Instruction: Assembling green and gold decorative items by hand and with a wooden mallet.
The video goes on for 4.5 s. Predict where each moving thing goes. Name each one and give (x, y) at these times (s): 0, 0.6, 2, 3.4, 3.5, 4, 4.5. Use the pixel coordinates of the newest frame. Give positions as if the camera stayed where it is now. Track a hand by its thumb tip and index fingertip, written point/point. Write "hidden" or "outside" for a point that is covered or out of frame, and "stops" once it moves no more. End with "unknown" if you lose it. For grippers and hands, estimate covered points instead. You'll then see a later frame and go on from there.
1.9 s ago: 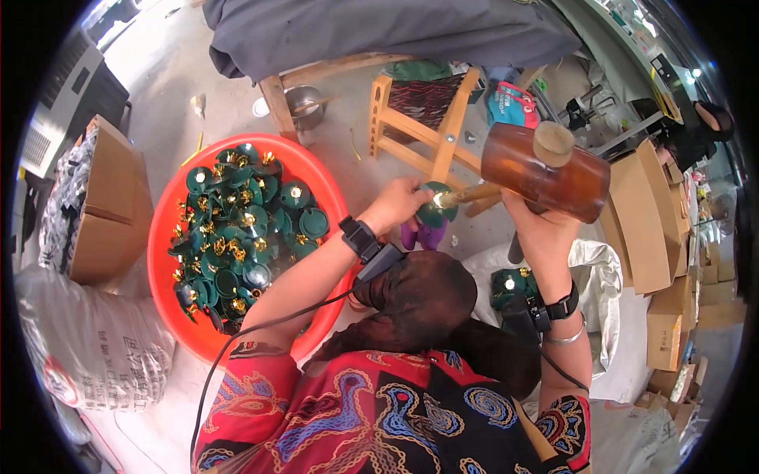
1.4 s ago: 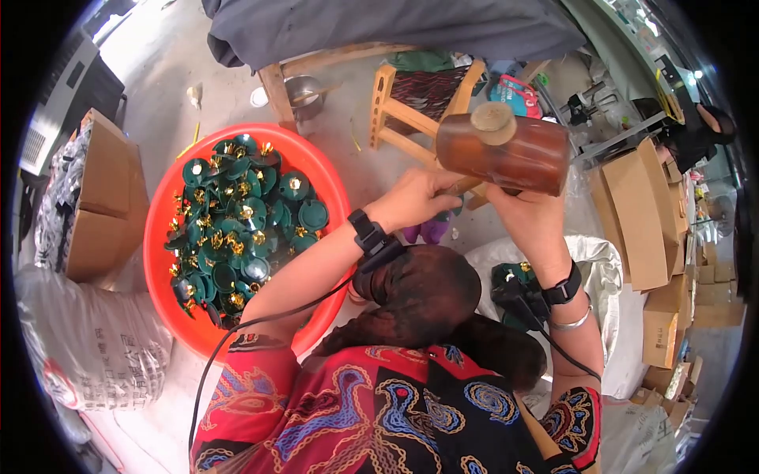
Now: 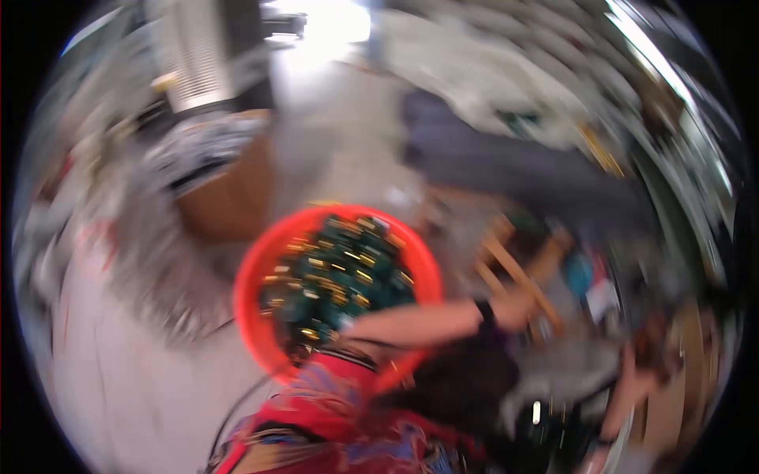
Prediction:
wooden mallet: (653, 346) (670, 423) (607, 357) (593, 305) (603, 293) (613, 305) (676, 399)
wooden punch stick: hidden (628, 380) (553, 334) (541, 311) (538, 316) (570, 319) (627, 369)
green and gold disc ornament: hidden hidden (468, 281) (515, 330) (515, 330) (519, 326) hidden
left hand: (529, 317)/(533, 312) (544, 309)/(553, 295) (464, 282)/(468, 270) (524, 329)/(521, 322) (520, 329)/(517, 322) (516, 329)/(528, 320) (565, 327)/(576, 309)
right hand: (629, 344)/(659, 327) (649, 402)/(669, 394) (582, 353)/(607, 344) (602, 323)/(607, 314) (590, 313)/(595, 302) (594, 318)/(607, 306) (649, 382)/(680, 372)

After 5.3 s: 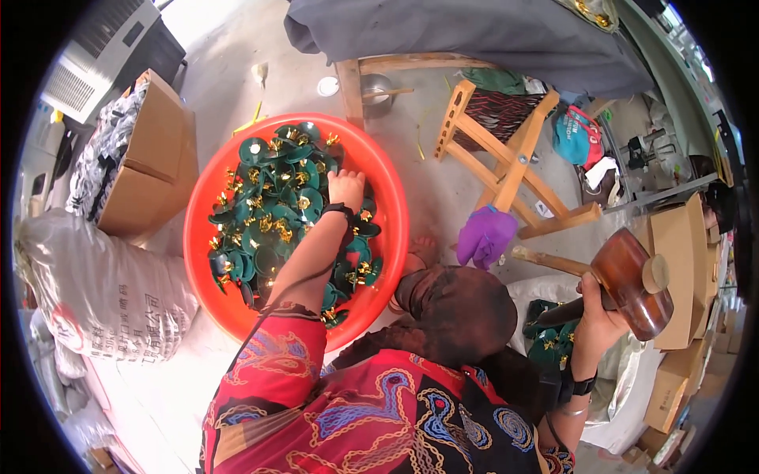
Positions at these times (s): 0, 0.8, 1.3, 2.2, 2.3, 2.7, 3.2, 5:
wooden mallet: (629, 284) (622, 212) (596, 189) (639, 218) (698, 268) (710, 363) (627, 281) (620, 215)
wooden punch stick: (551, 261) (547, 221) (532, 214) (583, 238) (631, 261) (660, 304) (545, 261) (534, 200)
left hand: (355, 185)/(358, 179) (496, 225)/(518, 191) (509, 230)/(515, 214) (505, 226)/(513, 212) (513, 229)/(522, 216) (560, 230)/(575, 203) (349, 213)/(344, 203) (511, 231)/(512, 217)
right hand: (591, 274)/(615, 265) (581, 221)/(606, 194) (581, 214)/(595, 191) (610, 237)/(632, 214) (664, 267)/(691, 251) (690, 334)/(721, 332) (584, 278)/(633, 256) (611, 230)/(620, 222)

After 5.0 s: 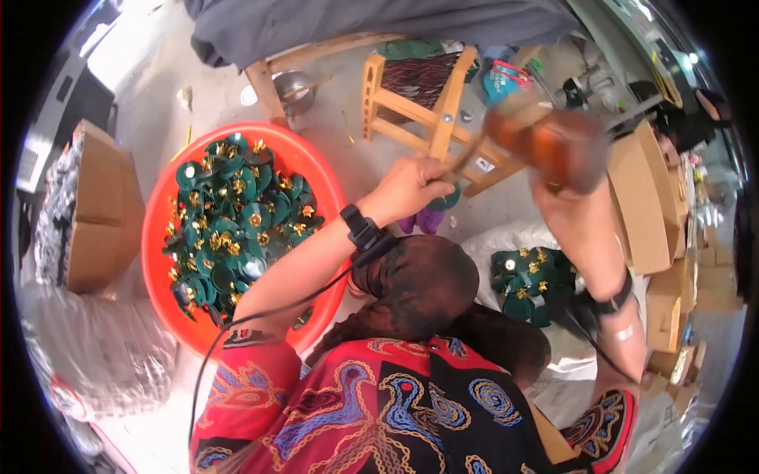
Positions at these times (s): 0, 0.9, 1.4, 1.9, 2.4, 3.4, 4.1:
wooden mallet: (549, 147) (715, 250) (630, 242) (565, 209) (577, 219) (513, 154) (553, 157)
wooden punch stick: (465, 158) (637, 221) (539, 226) (496, 225) (486, 212) (460, 179) (474, 175)
green and gold disc ornament: hidden hidden hidden hidden hidden (439, 188) (453, 196)
left hand: (447, 194)/(446, 180) (552, 236)/(564, 209) (284, 168)/(282, 161) (290, 209)/(286, 207) (277, 194)/(272, 189) (419, 206)/(436, 196) (451, 196)/(446, 185)
right hand: (542, 164)/(552, 154) (672, 233)/(704, 217) (586, 233)/(630, 217) (551, 215)/(553, 193) (557, 207)/(551, 177) (489, 171)/(511, 140) (588, 179)/(598, 150)

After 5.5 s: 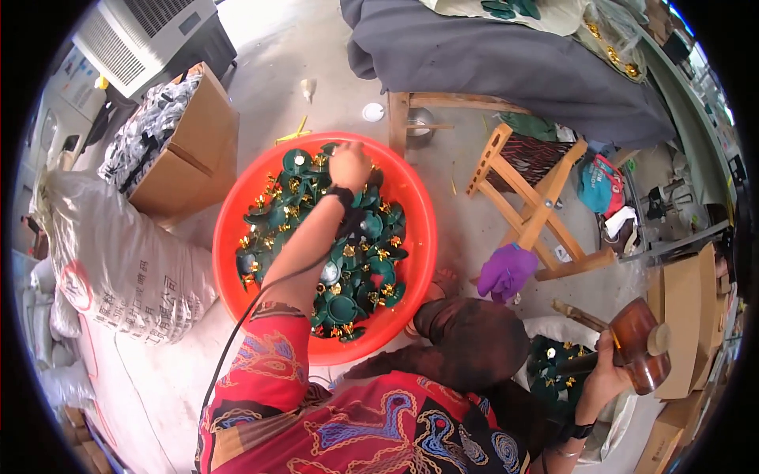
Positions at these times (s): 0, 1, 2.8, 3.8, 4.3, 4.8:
wooden mallet: (637, 346) (616, 359) (617, 319) (594, 233) (636, 241) (646, 254)
wooden punch stick: (581, 316) (563, 326) (560, 299) (551, 261) (559, 251) (597, 278)
green and gold disc ornament: hidden hidden (482, 232) (529, 275) (529, 275) (536, 273)
left hand: (367, 157)/(362, 146) (367, 244)/(370, 239) (473, 224)/(479, 221) (539, 275)/(544, 262) (534, 270)/(528, 259) (532, 273)/(537, 261)
right hand: (608, 337)/(632, 331) (587, 348)/(616, 338) (596, 321)/(612, 301) (581, 259)/(590, 241) (618, 274)/(627, 258) (629, 272)/(644, 258)

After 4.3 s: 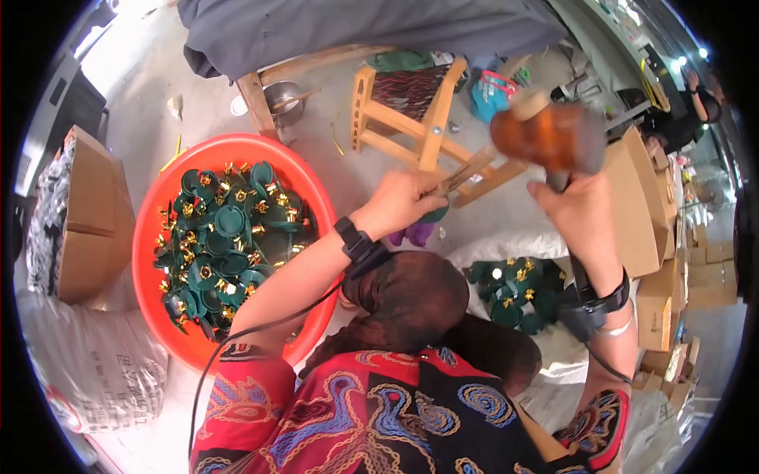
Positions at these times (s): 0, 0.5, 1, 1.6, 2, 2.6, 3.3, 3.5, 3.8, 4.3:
wooden mallet: (549, 139) (566, 149) (677, 294) (569, 214) (611, 197) (512, 156) (566, 161) (593, 149) (497, 150) (695, 267)
wooden punch stick: (465, 173) (513, 190) (599, 266) (476, 232) (511, 196) (460, 188) (468, 184) (462, 182) (458, 191) (624, 234)
left hand: (444, 201)/(434, 192) (443, 205)/(444, 191) (455, 169)/(463, 145) (283, 225)/(285, 220) (367, 182)/(389, 164) (412, 214)/(439, 207) (449, 203)/(443, 193) (446, 203)/(438, 193) (444, 207)/(446, 195) (537, 219)/(561, 184)
right hand: (538, 179)/(544, 159) (551, 173)/(565, 154) (643, 270)/(681, 253) (521, 236)/(549, 201) (557, 202)/(580, 182) (492, 177)/(507, 145) (587, 188)/(599, 164) (549, 184)/(562, 153) (496, 183)/(504, 156) (652, 262)/(696, 242)

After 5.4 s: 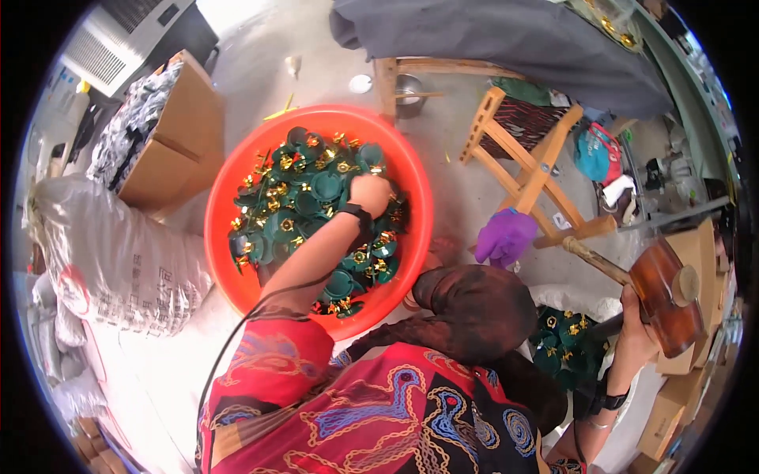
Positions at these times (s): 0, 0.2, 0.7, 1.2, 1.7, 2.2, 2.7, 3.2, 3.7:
wooden mallet: (664, 297) (667, 281) (618, 215) (637, 183) (651, 202) (723, 297) (693, 337) (668, 264) (614, 212)
wooden punch stick: (596, 260) (590, 250) (559, 226) (549, 216) (550, 215) (669, 284) (636, 304) (597, 256) (557, 220)
green and gold disc ornament: hidden (415, 177) (514, 227) (520, 236) (520, 236) (539, 246) hidden hidden hidden
green and gold disc ornament: hidden hidden hidden hidden hidden hidden hidden (419, 208) (516, 225)
left hand: (377, 195)/(373, 196) (414, 167)/(413, 169) (514, 211)/(514, 214) (524, 234)/(528, 222) (526, 233)/(531, 221) (552, 250)/(559, 234) (415, 178)/(412, 171) (417, 195)/(427, 183) (516, 216)/(519, 205)
right hand: (629, 288)/(671, 274) (628, 275)/(670, 257) (589, 229)/(608, 206) (626, 222)/(639, 204) (614, 220)/(626, 200) (695, 292)/(721, 278) (663, 325)/(701, 318) (627, 262)/(663, 239) (584, 222)/(603, 201)

